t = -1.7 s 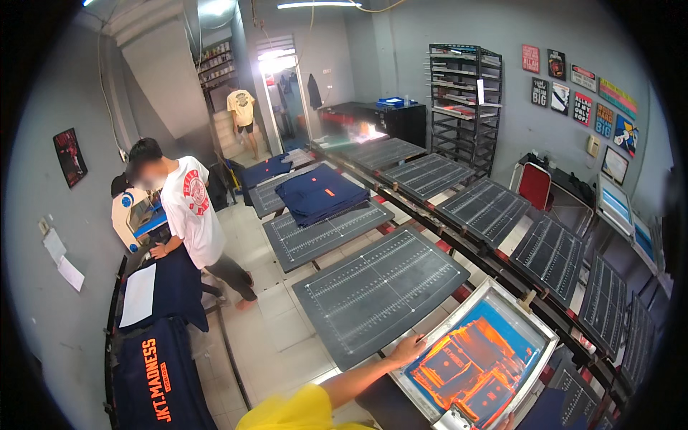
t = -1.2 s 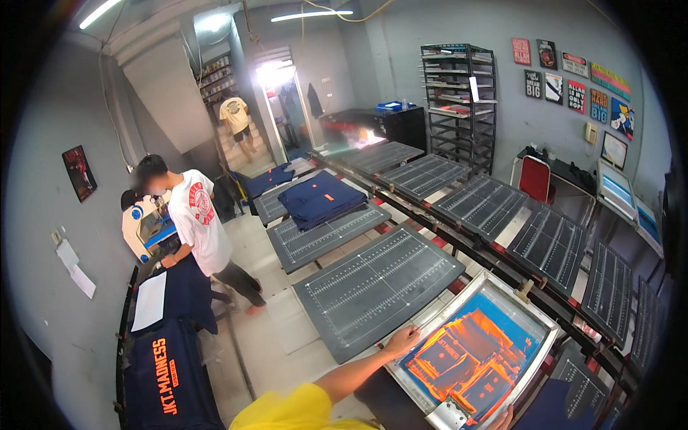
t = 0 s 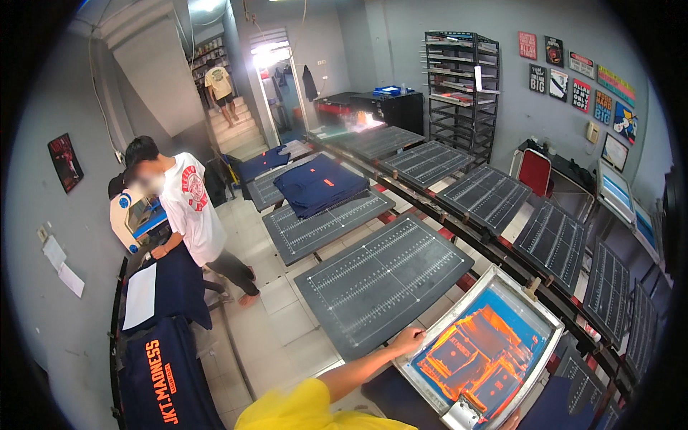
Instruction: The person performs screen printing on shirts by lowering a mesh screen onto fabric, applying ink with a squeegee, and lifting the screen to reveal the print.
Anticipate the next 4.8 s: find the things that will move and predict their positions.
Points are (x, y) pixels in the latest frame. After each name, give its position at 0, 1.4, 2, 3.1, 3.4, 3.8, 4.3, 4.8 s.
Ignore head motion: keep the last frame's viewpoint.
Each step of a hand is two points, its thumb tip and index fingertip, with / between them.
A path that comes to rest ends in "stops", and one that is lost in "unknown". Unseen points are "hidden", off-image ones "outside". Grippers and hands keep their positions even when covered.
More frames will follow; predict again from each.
small metal-handled squeegee: (462, 416) (462, 416) (462, 416) (463, 412) (465, 408) (507, 372) (504, 378) (468, 415)
left hand: (425, 332)/(419, 339) (426, 388)/(425, 394) (433, 402)/(431, 414) (427, 412)/(427, 423) (429, 409)/(425, 418) (428, 409)/(423, 416) (425, 411)/(423, 413) (429, 406)/(424, 415)
right hand: (491, 420)/(513, 414) (488, 422)/(510, 414) (498, 423)/(507, 415) outside/(471, 416) (463, 425)/(472, 413) (502, 386)/(510, 376) (499, 391)/(508, 380) outside/(474, 420)

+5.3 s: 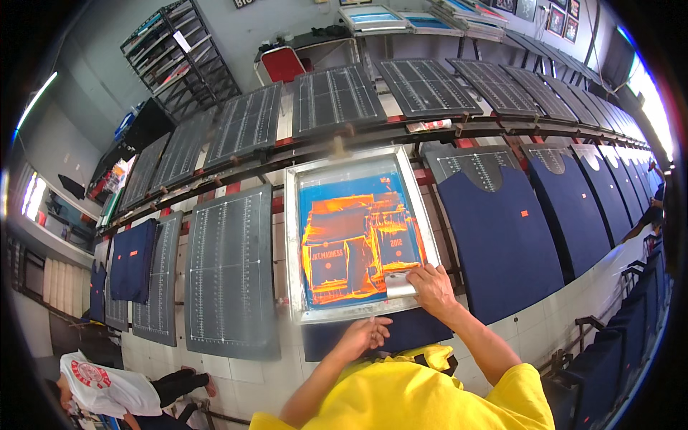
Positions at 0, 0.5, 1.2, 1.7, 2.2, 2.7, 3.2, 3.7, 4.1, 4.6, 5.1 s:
metal-framed blue printing screen with orange ink: (356, 234) (356, 234) (356, 234) (356, 234) (356, 234) (356, 234) (357, 230) (357, 231) (368, 233) (437, 246) (554, 309)
small metal-handled squeegee: (403, 283) (404, 295) (405, 294) (387, 221) (394, 293) (395, 300) (395, 300) (395, 301) (402, 308) (436, 341) (511, 381)
left hand: (376, 316)/(386, 317) (396, 307)/(398, 289) (394, 306)/(400, 289) (378, 225)/(379, 216) (386, 314)/(387, 299) (338, 301)/(335, 287) (281, 283)/(287, 286) (284, 281)/(291, 283) (274, 281)/(281, 278) (315, 260)/(321, 253) (464, 253)/(468, 249)
right hand: (419, 287)/(413, 280) (418, 295)/(414, 287) (421, 293)/(415, 286) (398, 225)/(397, 219) (402, 312)/(402, 290) (416, 288)/(419, 271) (433, 262)/(430, 250) (434, 261)/(434, 251) (458, 254)/(436, 249) (497, 311)/(484, 296) (546, 384)/(546, 368)

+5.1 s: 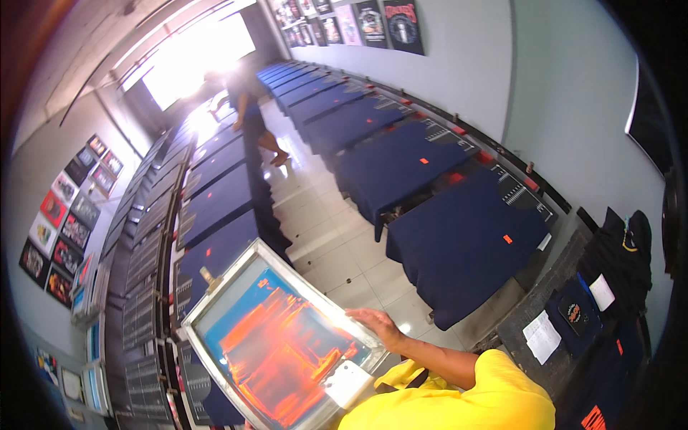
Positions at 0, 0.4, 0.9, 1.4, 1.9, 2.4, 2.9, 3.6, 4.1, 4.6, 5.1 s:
metal-framed blue printing screen with orange ink: (282, 339) (369, 243) (455, 213) (488, 208) (497, 208) (496, 207) (496, 212) (492, 210) (493, 212) stops
small metal-handled squeegee: (348, 384) (406, 311) (444, 287) (468, 269) (477, 265) (472, 265) (468, 270) (473, 262) (511, 239) (521, 234) (477, 274)
left hand: (254, 426)/(252, 420) (287, 300)/(296, 294) (372, 215)/(374, 220) (427, 187)/(432, 196) (438, 184)/(438, 195) (435, 184)/(439, 194) (435, 191)/(432, 200) (437, 252)/(434, 270) (447, 259)/(442, 267) (445, 258)/(440, 266) (443, 259)/(438, 263)
right hand: (362, 313)/(348, 313) (457, 261)/(444, 255) (511, 288)/(506, 280) (525, 289)/(523, 284) (530, 280)/(528, 276) (527, 280)/(526, 277) (517, 284)/(519, 281) (467, 280)/(482, 258) (509, 250)/(516, 242) (520, 244)/(527, 242) (468, 288)/(484, 271)

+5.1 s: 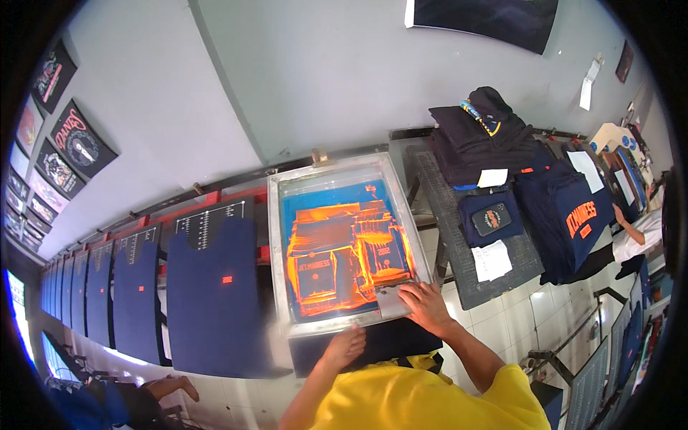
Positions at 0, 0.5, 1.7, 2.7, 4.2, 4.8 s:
small metal-handled squeegee: (396, 300) (399, 302) (389, 302) (382, 234) (392, 302) (397, 302)
left hand: (357, 324)/(360, 333) (286, 306)/(291, 300) (308, 313)/(309, 303) (368, 247)/(370, 238) (385, 322)/(386, 307) (282, 288)/(276, 277)
right hand: (406, 316)/(402, 294) (423, 270)/(423, 256) (403, 322)/(397, 298) (398, 243)/(389, 232) (399, 323)/(398, 298) (430, 253)/(425, 245)

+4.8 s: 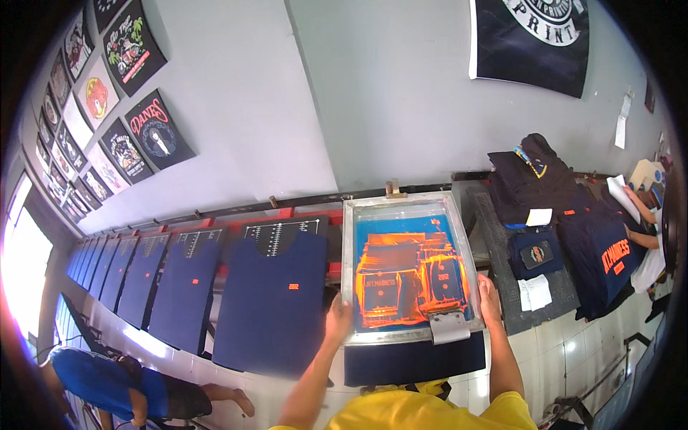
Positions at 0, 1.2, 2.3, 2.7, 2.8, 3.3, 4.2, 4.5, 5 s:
metal-framed blue printing screen with orange ink: (406, 267) (312, 281) (277, 271) stops
small metal-handled squeegee: (448, 327) (348, 354) (302, 334) (305, 335) (303, 335) (300, 328) (309, 274) (303, 329) (298, 274)
left hand: (347, 302)/(341, 292) (250, 307)/(254, 302) (228, 290)/(233, 287) (233, 293)/(236, 290) (228, 292)/(231, 290) (266, 326)/(273, 317) (290, 280)/(294, 274) (284, 330)/(287, 318) (280, 279)/(284, 271)
right hand: (483, 282)/(479, 276) (398, 311)/(389, 298) (341, 294)/(344, 285) (337, 299)/(341, 288) (329, 300)/(336, 289) (302, 337)/(295, 315) (313, 282)/(310, 272) (311, 332)/(305, 320) (305, 279)/(304, 274)

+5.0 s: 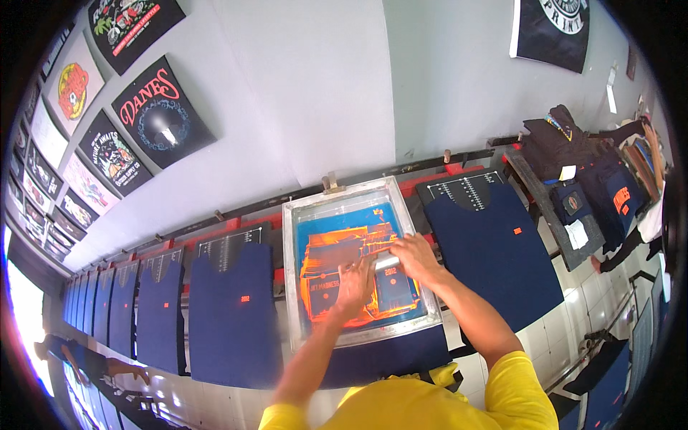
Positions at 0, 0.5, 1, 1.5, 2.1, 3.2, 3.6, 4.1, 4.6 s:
metal-framed blue printing screen with orange ink: (354, 262) (354, 262) (354, 262) (357, 262) (352, 262) (237, 295) (232, 287) (226, 286) (236, 285)
small metal-handled squeegee: (386, 259) (397, 325) (400, 325) (394, 324) (402, 324) (279, 351) (267, 341) (258, 341) (260, 340)
left hand: (372, 269)/(373, 259) (382, 339)/(388, 327) (312, 321)/(305, 309) (290, 311)/(288, 304) (285, 303)/(287, 299) (194, 322)/(202, 328) (191, 311)/(197, 320) (186, 308)/(192, 316) (190, 307)/(198, 311)
right hand: (398, 262)/(395, 257) (404, 339)/(403, 317) (427, 300)/(431, 286) (419, 283)/(420, 274) (427, 279)/(424, 271) (307, 306)/(304, 299) (287, 297)/(288, 290) (279, 301)/(280, 292) (278, 304)/(280, 293)

